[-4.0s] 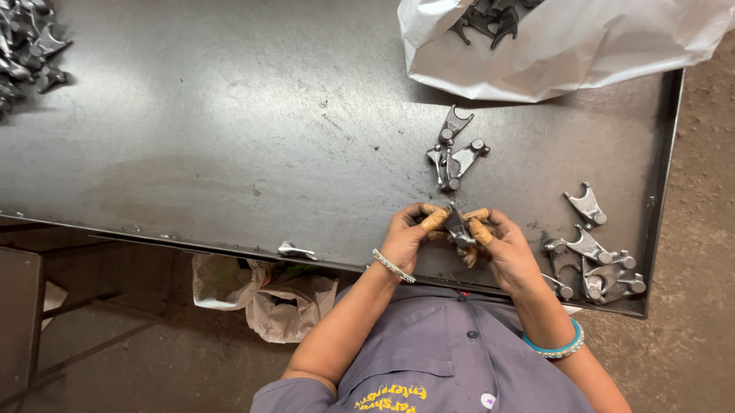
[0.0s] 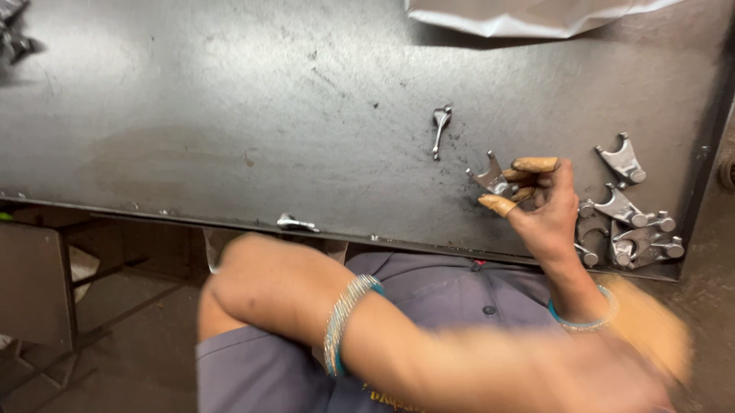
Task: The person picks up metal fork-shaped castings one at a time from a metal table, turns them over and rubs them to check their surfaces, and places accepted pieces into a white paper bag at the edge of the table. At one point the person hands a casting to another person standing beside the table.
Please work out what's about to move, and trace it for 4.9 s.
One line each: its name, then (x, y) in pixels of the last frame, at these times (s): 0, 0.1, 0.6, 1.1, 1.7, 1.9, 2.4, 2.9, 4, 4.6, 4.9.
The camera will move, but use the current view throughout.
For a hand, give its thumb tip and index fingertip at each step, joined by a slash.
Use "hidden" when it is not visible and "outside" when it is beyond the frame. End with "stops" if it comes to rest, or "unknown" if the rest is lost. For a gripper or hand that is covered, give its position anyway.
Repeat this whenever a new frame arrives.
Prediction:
metal fork-shaped casting: (491, 179) (491, 177) (481, 189) (484, 186) (475, 189) (488, 151) hidden hidden hidden hidden hidden
metal fork-shaped casting: (440, 127) (440, 127) (440, 127) (440, 127) (434, 128) (431, 125) (451, 187) (465, 199) (478, 188) (486, 167) hidden
left hand: (616, 378)/(635, 361) (522, 268)/(530, 248) (447, 183)/(454, 168) (432, 163)/(433, 153) (429, 151)/(424, 131) (428, 137)/(418, 130) (433, 177)/(430, 166) (440, 156)/(455, 167) (441, 162)/(451, 165) (486, 146)/(468, 148) (488, 95)/(487, 66)
right hand: (484, 197)/(523, 165) (482, 202)/(523, 169) (468, 211)/(515, 179) (502, 197)/(500, 188) (501, 186)/(488, 187) (508, 157)/(505, 152) (461, 208)/(469, 159) (468, 217)/(489, 182) (505, 193)/(492, 188) (507, 193)/(504, 175) (533, 185)/(535, 167)

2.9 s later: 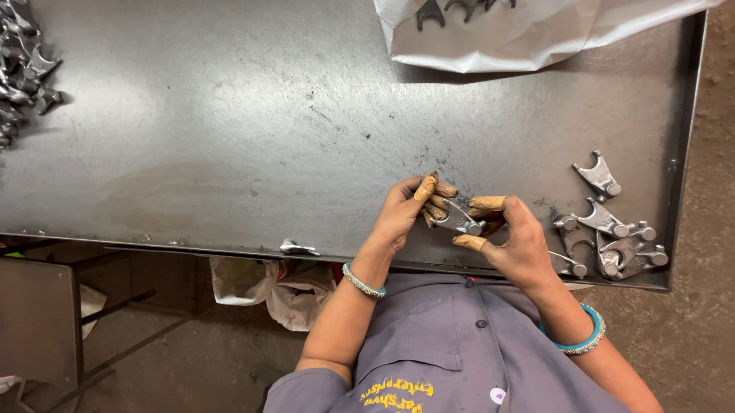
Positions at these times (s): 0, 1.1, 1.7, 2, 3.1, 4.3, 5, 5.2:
metal fork-shaped casting: (458, 219) (470, 209) (475, 188) hidden hidden hidden hidden hidden
metal fork-shaped casting: (297, 248) (297, 248) (297, 248) (297, 248) (421, 185) (469, 212) stops
left hand: (432, 180)/(448, 190) (434, 186)/(444, 188) (474, 169)/(458, 172) (470, 123)/(468, 97) (401, 187)/(404, 180) (435, 190)/(448, 180) (439, 197)/(444, 181) (445, 203)/(448, 181)
right hand: (463, 237)/(479, 202) (497, 213)/(485, 209) (498, 212)/(494, 195) (522, 203)/(522, 187) (446, 223)/(461, 187) (495, 220)/(483, 207) (496, 214)/(482, 207) (495, 219)/(480, 212)

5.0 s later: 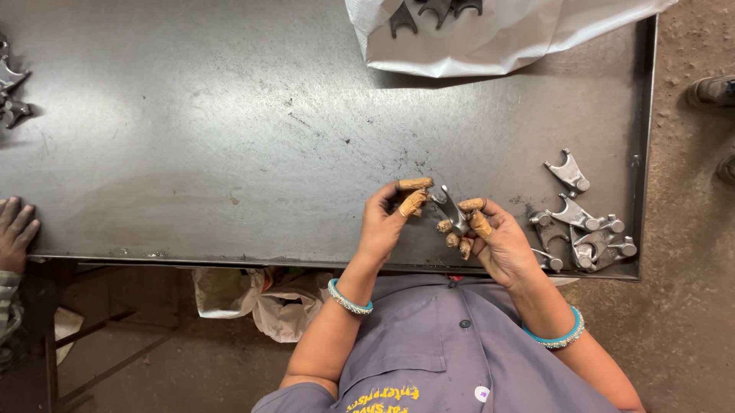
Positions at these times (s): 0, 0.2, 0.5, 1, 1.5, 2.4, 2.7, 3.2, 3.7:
left hand: (420, 199)/(425, 184) (426, 205)/(428, 183) (428, 207)/(431, 193) (422, 217)/(422, 201) (415, 200)/(420, 193) (398, 183)/(422, 194) (403, 186)/(421, 194) (448, 203)/(439, 201) (419, 109)/(423, 84)
right hand: (475, 213)/(462, 208) (474, 218)/(460, 212) (469, 218)/(455, 213) (471, 204)/(454, 204) (461, 224)/(471, 184) (463, 225)/(472, 201) (477, 213)/(468, 203) (484, 208)/(463, 207) (542, 194)/(567, 176)

